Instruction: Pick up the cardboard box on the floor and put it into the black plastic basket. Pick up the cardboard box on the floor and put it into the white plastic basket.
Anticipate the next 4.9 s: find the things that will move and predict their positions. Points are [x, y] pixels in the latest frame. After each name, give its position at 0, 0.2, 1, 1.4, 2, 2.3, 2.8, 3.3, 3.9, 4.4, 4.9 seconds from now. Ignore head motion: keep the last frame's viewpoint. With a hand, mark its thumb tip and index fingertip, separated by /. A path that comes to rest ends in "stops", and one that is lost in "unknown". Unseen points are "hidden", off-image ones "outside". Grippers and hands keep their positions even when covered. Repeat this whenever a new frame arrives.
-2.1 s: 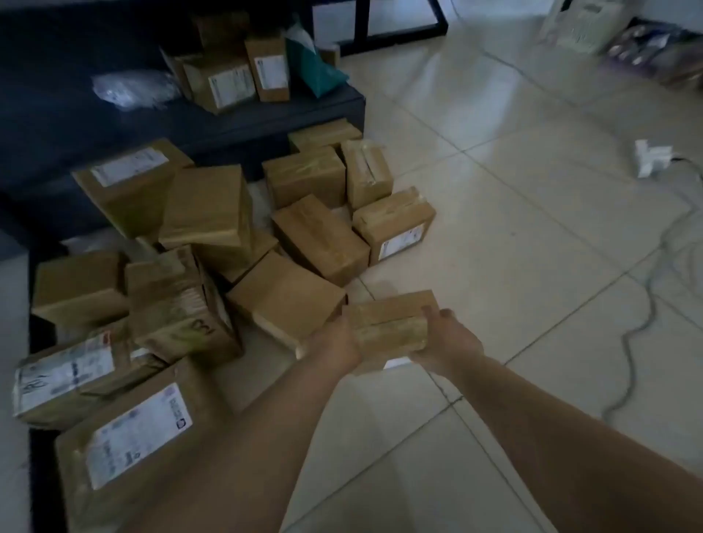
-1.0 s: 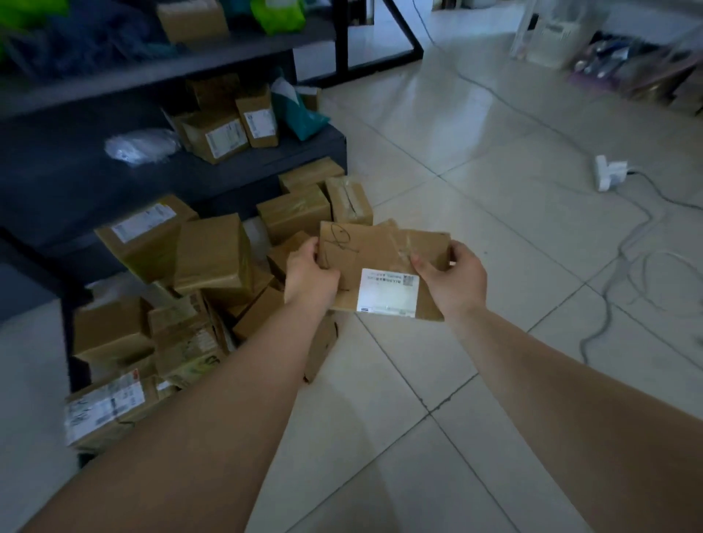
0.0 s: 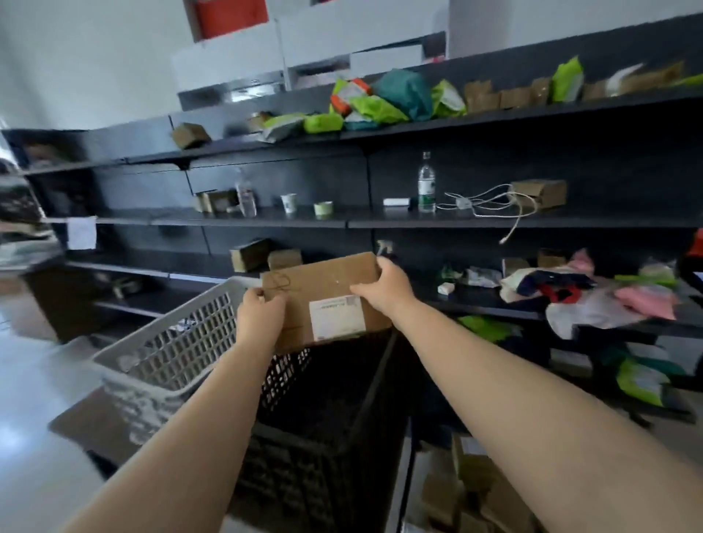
flat cardboard box with handwriting: [325, 301] [307, 345] [296, 423] stops
cardboard box with large white label: outside outside outside outside outside outside [528, 304] [315, 351] [351, 343] stops
left hand: [281, 297]/[272, 290] [254, 340]/[248, 342] [524, 434]/[522, 425] outside outside outside [498, 302]/[469, 299] [301, 317]/[294, 327] [519, 390]/[515, 385] [510, 491]/[504, 490] [508, 507]/[495, 502]
right hand: [348, 284]/[365, 264] [319, 322]/[342, 297] [546, 414]/[550, 406] outside outside outside [565, 314]/[591, 307] [383, 302]/[401, 285] [563, 380]/[568, 374] [533, 491]/[541, 493] [517, 512]/[526, 522]

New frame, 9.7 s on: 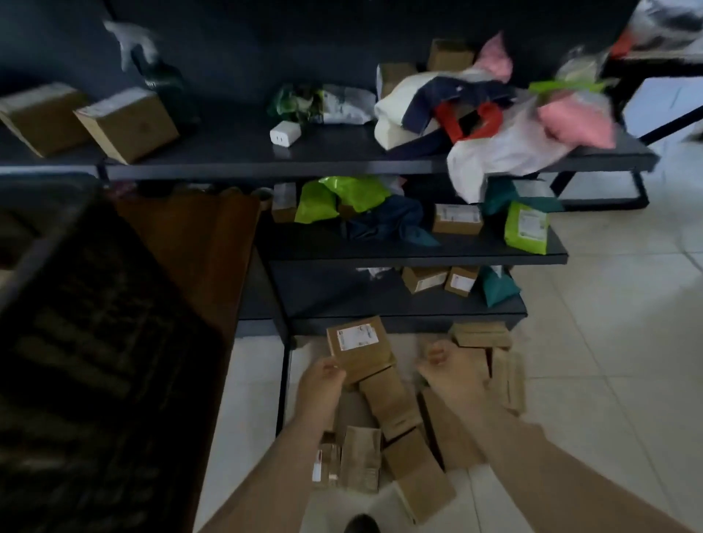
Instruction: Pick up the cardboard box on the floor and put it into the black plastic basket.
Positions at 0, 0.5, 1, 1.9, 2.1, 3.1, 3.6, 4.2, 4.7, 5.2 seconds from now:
worn printed cardboard box with QR label: [360, 458] [360, 458] [360, 458] [360, 458] [360, 458] [360, 458] [360, 458] [359, 457] [399, 403] [641, 109]
right hand: [413, 362]/[421, 353] [371, 350]/[382, 338] [379, 347]/[391, 344] unknown

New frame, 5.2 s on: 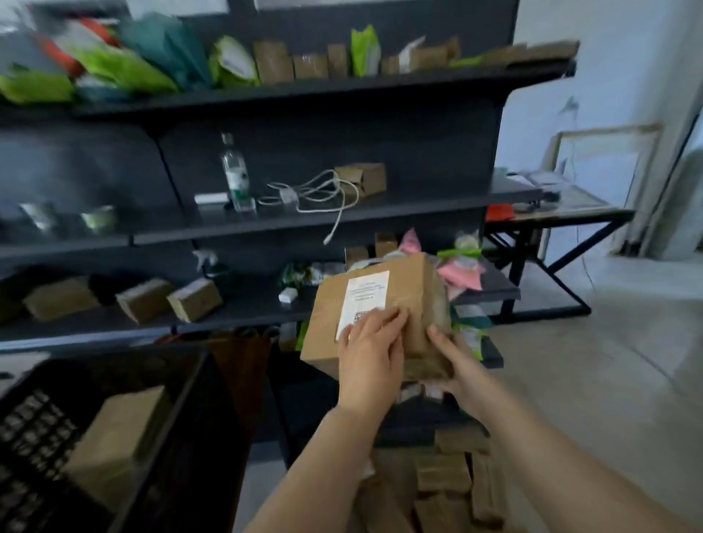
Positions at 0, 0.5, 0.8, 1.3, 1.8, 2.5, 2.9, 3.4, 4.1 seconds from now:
worn printed cardboard box with QR label: [376, 319] [249, 307] [131, 356] [90, 374] [39, 390] outside outside stops
left hand: [399, 331]/[406, 308] [175, 308]/[149, 291] outside outside outside outside outside [335, 461]/[332, 450] outside
right hand: [425, 327]/[426, 323] [307, 310]/[314, 286] [218, 355]/[211, 282] [197, 356]/[169, 299] [92, 375]/[114, 326] [17, 521]/[34, 496] [25, 473]/[26, 453] [357, 415]/[358, 409] outside

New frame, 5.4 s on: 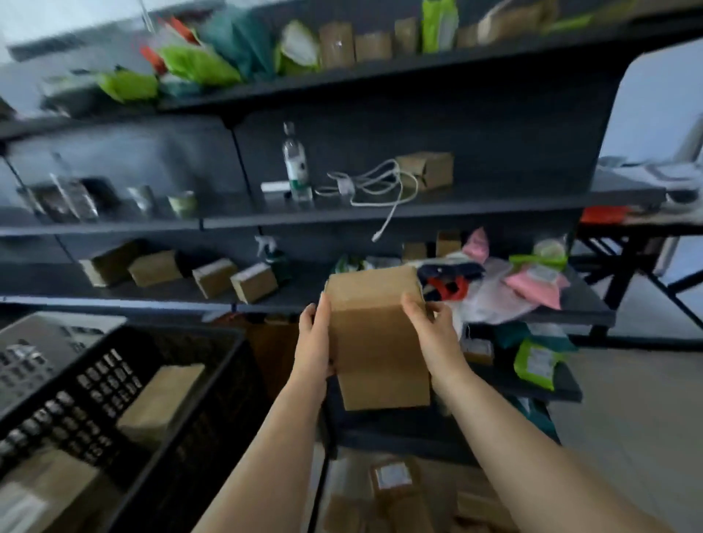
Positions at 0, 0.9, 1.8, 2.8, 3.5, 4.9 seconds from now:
smooth cardboard box with label and pen mark: [377, 336] [301, 240] [70, 359] [62, 377] hidden hidden
cardboard box with torn label: [343, 514] hidden hidden hidden hidden [362, 448]
left hand: [324, 289]/[325, 301] [291, 256]/[265, 236] [36, 371]/[11, 365] [90, 357]/[76, 338] [377, 472]/[374, 457] [341, 434]/[338, 448]
right hand: [402, 293]/[415, 302] [326, 257]/[352, 240] [89, 361]/[139, 332] [98, 370]/[125, 346] [410, 452]/[410, 442] [371, 418]/[376, 428]

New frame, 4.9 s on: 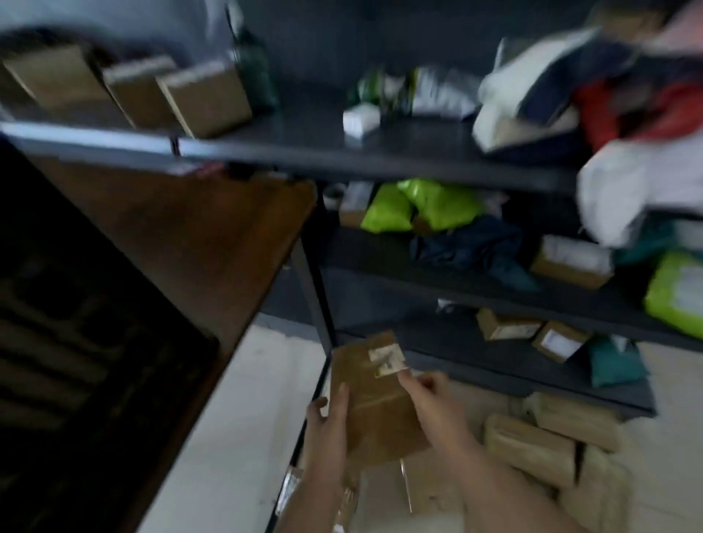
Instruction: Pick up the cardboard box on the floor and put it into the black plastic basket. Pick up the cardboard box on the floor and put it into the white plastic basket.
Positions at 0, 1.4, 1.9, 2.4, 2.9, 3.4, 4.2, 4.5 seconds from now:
cardboard box with torn label: [376, 401] outside outside stops
oblong cardboard box with taped end: [431, 484] [431, 484] [431, 484] [431, 465] [425, 464] [529, 373] hidden hidden

